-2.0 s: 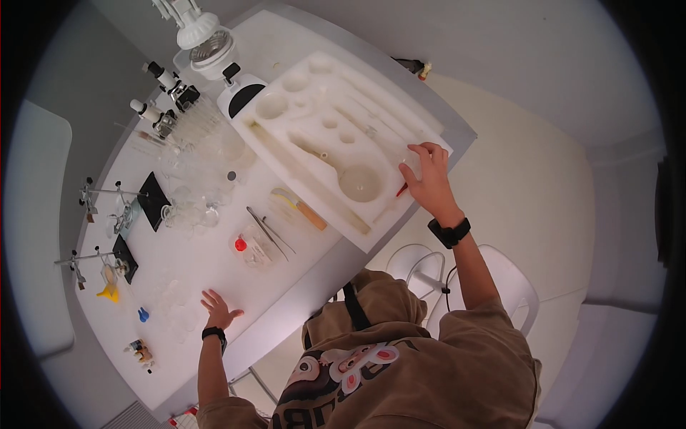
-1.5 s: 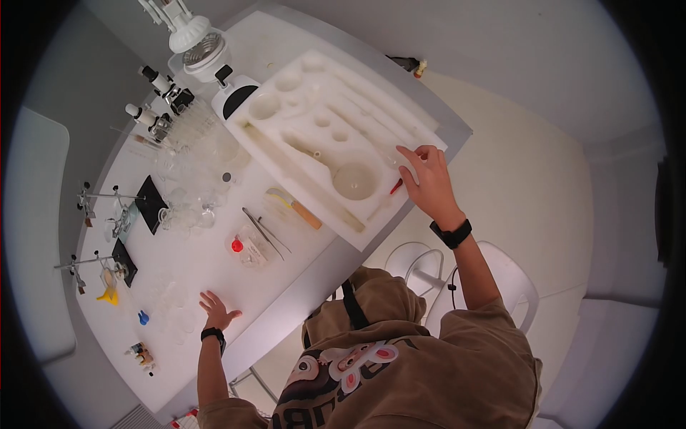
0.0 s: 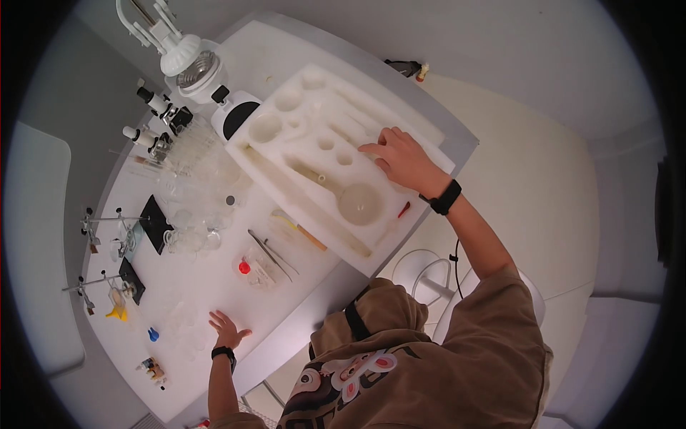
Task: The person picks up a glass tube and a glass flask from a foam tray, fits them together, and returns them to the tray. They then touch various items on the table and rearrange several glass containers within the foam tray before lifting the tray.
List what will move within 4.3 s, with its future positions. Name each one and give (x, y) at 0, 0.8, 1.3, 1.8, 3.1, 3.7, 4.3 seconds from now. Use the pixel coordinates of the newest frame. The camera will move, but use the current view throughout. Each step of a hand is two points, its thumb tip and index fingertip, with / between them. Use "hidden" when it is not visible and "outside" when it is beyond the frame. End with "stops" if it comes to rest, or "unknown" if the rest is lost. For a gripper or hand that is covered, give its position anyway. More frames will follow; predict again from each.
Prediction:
glass separatory funnel with white bung: (368, 153) (375, 156) (376, 158) (376, 160) (366, 155) (383, 166) (388, 169)
right hand: (386, 158)/(370, 150) (375, 157)/(371, 150) (374, 158)/(373, 151) (376, 160)/(371, 150) (379, 157)/(375, 155) (370, 154)/(371, 149) (376, 153)/(371, 149)

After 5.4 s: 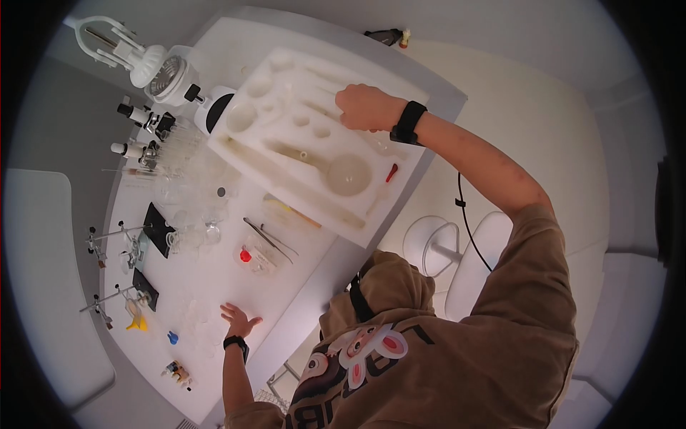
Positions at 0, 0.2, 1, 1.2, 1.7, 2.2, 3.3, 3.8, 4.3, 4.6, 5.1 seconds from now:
glass separatory funnel with white bung: (361, 131) (364, 131) (358, 131) (358, 131) (355, 129) (362, 124) (372, 111) (229, 261) (198, 345) (194, 360) (190, 376)
left hand: (262, 318)/(226, 306) (262, 319)/(226, 306) (262, 319)/(226, 305) (263, 318)/(226, 306) (263, 319)/(226, 306) (263, 318)/(227, 305) (234, 297)/(224, 294) (167, 304)/(148, 274) (159, 342)/(161, 320) (159, 360)/(160, 338) (207, 384)/(147, 366)
right hand: (358, 117)/(359, 118) (354, 116)/(366, 117) (385, 152)/(385, 151) (391, 158)/(390, 155) (379, 152)/(378, 152) (386, 154)/(387, 140) (389, 127)/(394, 117) (286, 279)/(276, 245) (250, 357)/(236, 316) (248, 373)/(231, 335) (229, 396)/(223, 357)

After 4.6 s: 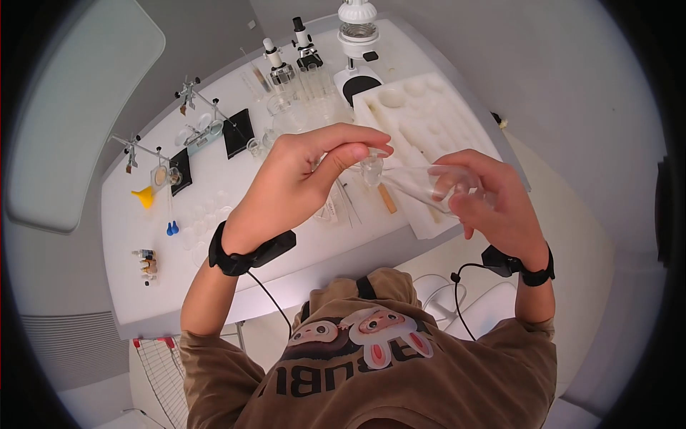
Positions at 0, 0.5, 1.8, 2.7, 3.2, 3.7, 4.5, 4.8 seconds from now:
glass separatory funnel with white bung: (394, 176) (394, 179) (387, 190) (372, 214) (372, 233) (367, 225) (346, 217) (344, 213)
left hand: (364, 153)/(381, 141) (368, 210)/(387, 138) (360, 202)/(373, 157) (351, 197)/(360, 190) (350, 228)/(363, 215) (339, 219)/(339, 180) (331, 208)/(347, 173) (326, 206)/(340, 169)
right hand: (453, 197)/(441, 175) (462, 189)/(440, 179) (456, 204)/(433, 181) (435, 231)/(419, 210) (384, 253)/(386, 261) (379, 252)/(379, 249) (341, 239)/(358, 227) (339, 235)/(353, 225)

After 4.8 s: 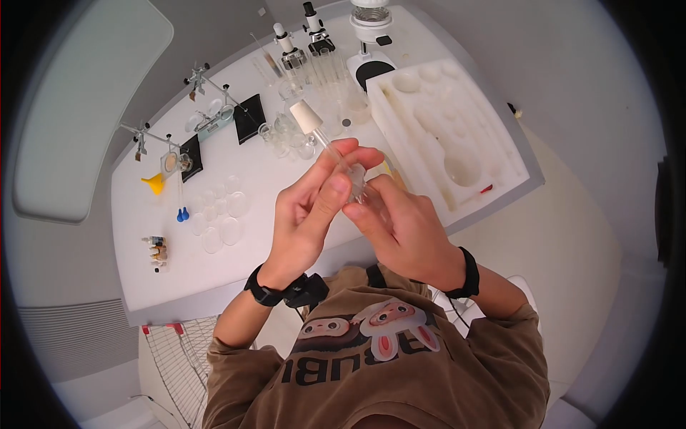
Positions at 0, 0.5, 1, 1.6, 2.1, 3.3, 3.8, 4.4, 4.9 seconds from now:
glass separatory funnel with white bung: (358, 187) (352, 181) (355, 179) (359, 183) (367, 168) (374, 165) (434, 150) (482, 133) (480, 132)
left hand: (341, 176)/(355, 142) (336, 168)/(350, 131) (345, 169)/(352, 130) (351, 173)/(356, 133) (348, 169)/(340, 142) (353, 156)/(354, 154) (434, 140)/(424, 136) (372, 172)/(370, 168) (374, 208)/(374, 204)
right hand: (353, 209)/(367, 201) (344, 208)/(360, 194) (349, 204)/(371, 205) (352, 211)/(373, 209) (375, 195)/(381, 172) (375, 196)/(390, 171) (451, 182)/(470, 157) (495, 155)/(501, 153) (487, 149)/(496, 145)

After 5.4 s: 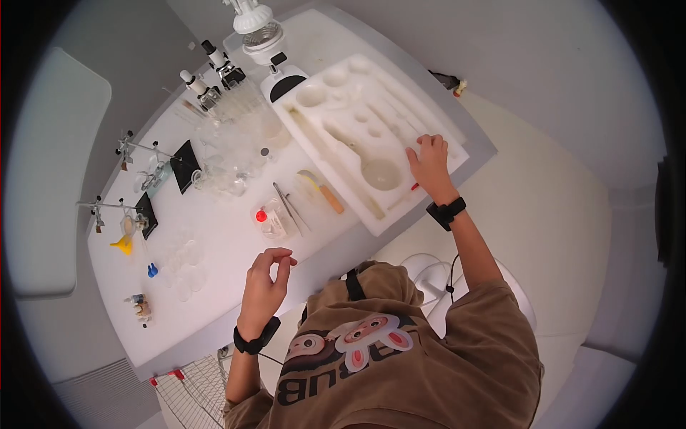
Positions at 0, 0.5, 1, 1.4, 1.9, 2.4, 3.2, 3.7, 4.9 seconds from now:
left hand: (286, 261)/(287, 255) (289, 260)/(290, 254) (290, 263)/(290, 257) (268, 266)/(267, 261) (236, 288)/(224, 282) (200, 316)/(188, 315) (199, 321)/(175, 316) (184, 315)/(168, 309) (108, 265)/(98, 270)
right hand: (410, 151)/(420, 141) (434, 173)/(430, 166) (433, 178)/(424, 163) (429, 177)/(419, 162) (317, 257)/(306, 244) (237, 279)/(229, 253) (240, 286)/(233, 247) (242, 285)/(235, 247) (246, 285)/(240, 247)

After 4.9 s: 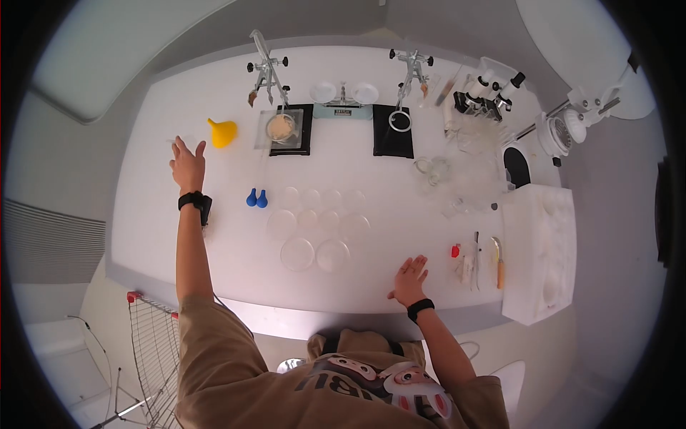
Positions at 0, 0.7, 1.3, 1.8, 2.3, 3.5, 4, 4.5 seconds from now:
translucent white plastic funnel: (182, 144) (255, 122) (387, 119) (404, 120) (403, 121) (408, 121) stops
left hand: (201, 147)/(176, 140) (297, 129)/(284, 106) (396, 117)/(398, 117) (407, 121)/(383, 121) (402, 136)/(385, 121) (409, 134)/(394, 110) (349, 251)/(348, 235) (402, 273)/(401, 255)
right hand: (386, 296)/(411, 260) (386, 296)/(412, 258) (395, 286)/(411, 260) (398, 282)/(410, 260) (392, 290)/(411, 260) (394, 287)/(411, 260) (389, 295)/(411, 259) (393, 294)/(413, 260)

